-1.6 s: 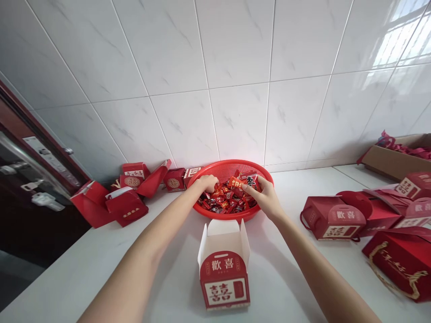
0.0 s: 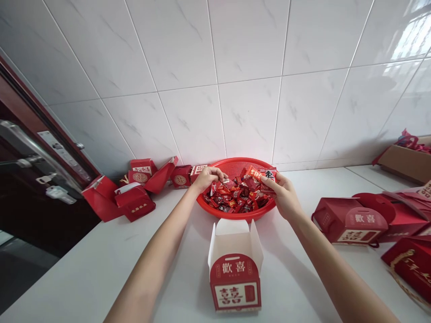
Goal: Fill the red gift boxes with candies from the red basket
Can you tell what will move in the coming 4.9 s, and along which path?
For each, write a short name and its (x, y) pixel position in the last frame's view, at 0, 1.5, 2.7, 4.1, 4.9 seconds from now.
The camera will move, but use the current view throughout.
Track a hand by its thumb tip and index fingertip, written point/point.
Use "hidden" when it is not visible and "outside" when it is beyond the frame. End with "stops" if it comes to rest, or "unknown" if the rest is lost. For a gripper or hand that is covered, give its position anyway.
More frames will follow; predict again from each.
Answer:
left hand: (218, 180)/(221, 181) (229, 179)/(229, 176) (234, 199)/(244, 194) (239, 171)/(227, 182) (243, 176)/(233, 187)

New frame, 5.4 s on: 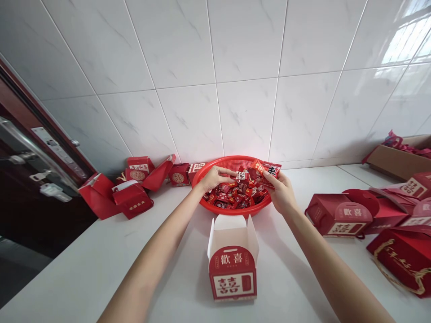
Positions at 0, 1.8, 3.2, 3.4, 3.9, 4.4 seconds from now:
red gift box with rounded flaps and double-happiness print: (232, 260) (234, 262) (256, 299) (260, 302) (237, 284) (248, 285)
handful of red-wrapped candies: (265, 170) (247, 198) (244, 263) (250, 262) (242, 266) (260, 262)
left hand: (237, 182)/(238, 177) (222, 223)/(224, 220) outside/(234, 235) outside/(237, 239) (220, 296)/(217, 276) (224, 292)/(231, 244)
right hand: (262, 170)/(262, 171) (248, 196)/(255, 197) (253, 249)/(261, 257) (255, 248)/(267, 256) (242, 260)/(238, 264) (266, 256)/(269, 269)

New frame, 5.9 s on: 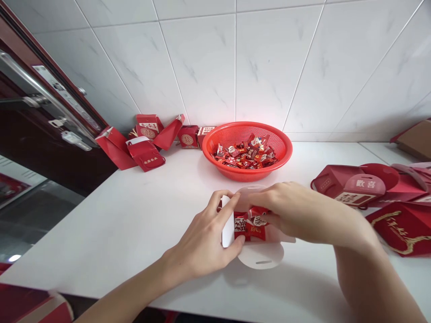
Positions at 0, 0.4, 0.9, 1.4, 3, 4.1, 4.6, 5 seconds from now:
handful of red-wrapped candies: (252, 223) (251, 225) (256, 207) (257, 205) (250, 238) (242, 237) (242, 235) (255, 219)
left hand: (237, 232)/(244, 193) (237, 233)/(245, 193) (237, 227)/(243, 193) (235, 229)/(242, 216) (239, 244)/(243, 199) (233, 238)/(237, 194) (234, 240)/(237, 195) (237, 234)/(236, 194)
right hand: (266, 210)/(254, 219) (263, 212)/(255, 222) (258, 201)/(265, 198) (260, 198)/(271, 202) (257, 230)/(255, 237) (252, 245)/(242, 238) (259, 238)/(259, 255) unknown

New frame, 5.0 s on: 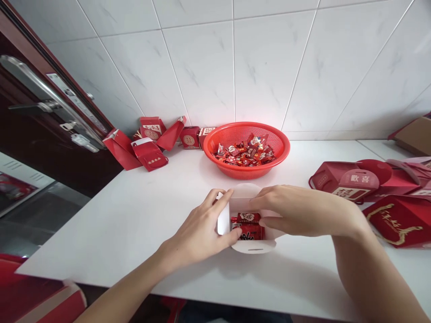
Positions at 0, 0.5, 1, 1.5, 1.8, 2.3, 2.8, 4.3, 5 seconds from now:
red gift box with rounded flaps and double-happiness print: (249, 223) (250, 207) (254, 209) (254, 211) (253, 210) (254, 210) (255, 210) (257, 210) (253, 208)
left hand: (237, 227)/(235, 190) (241, 211)/(237, 179) (246, 210)/(239, 183) (244, 214)/(238, 184) (238, 212)/(232, 178) (237, 216)/(232, 179) (236, 220)/(229, 181) (254, 232)/(254, 187) (247, 213)/(242, 181)

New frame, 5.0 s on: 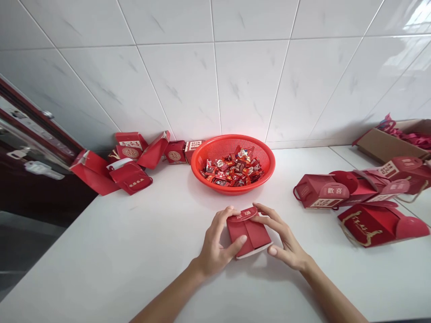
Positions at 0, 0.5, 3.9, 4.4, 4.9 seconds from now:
small red gift box with square flaps: hidden hidden outside (72, 320) (123, 236)
left hand: (243, 237)/(235, 207) (243, 237)/(244, 224) outside unknown
right hand: (266, 249)/(250, 219) (260, 227)/(256, 214) (239, 254)/(241, 264) (239, 253)/(241, 264) (240, 247)/(239, 255)

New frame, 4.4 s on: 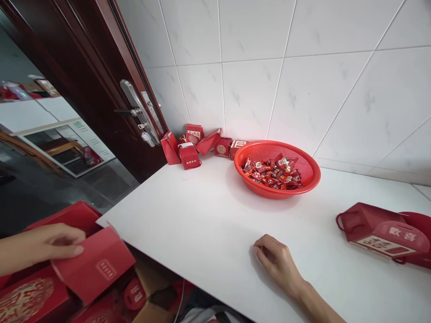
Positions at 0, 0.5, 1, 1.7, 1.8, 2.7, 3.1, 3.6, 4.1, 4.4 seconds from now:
small red gift box with square flaps: (146, 228) (183, 189) (258, 222) (258, 225) (259, 227) (251, 228) (258, 221) (255, 219) stops
right hand: (257, 245)/(257, 256) (260, 241)/(257, 248) (289, 222)/(287, 207) (283, 210)/(281, 208) (285, 209)/(278, 209) (259, 253)/(262, 206) (266, 243)/(270, 201) (290, 188)/(285, 185) (286, 194)/(281, 190) (286, 196)/(281, 189)

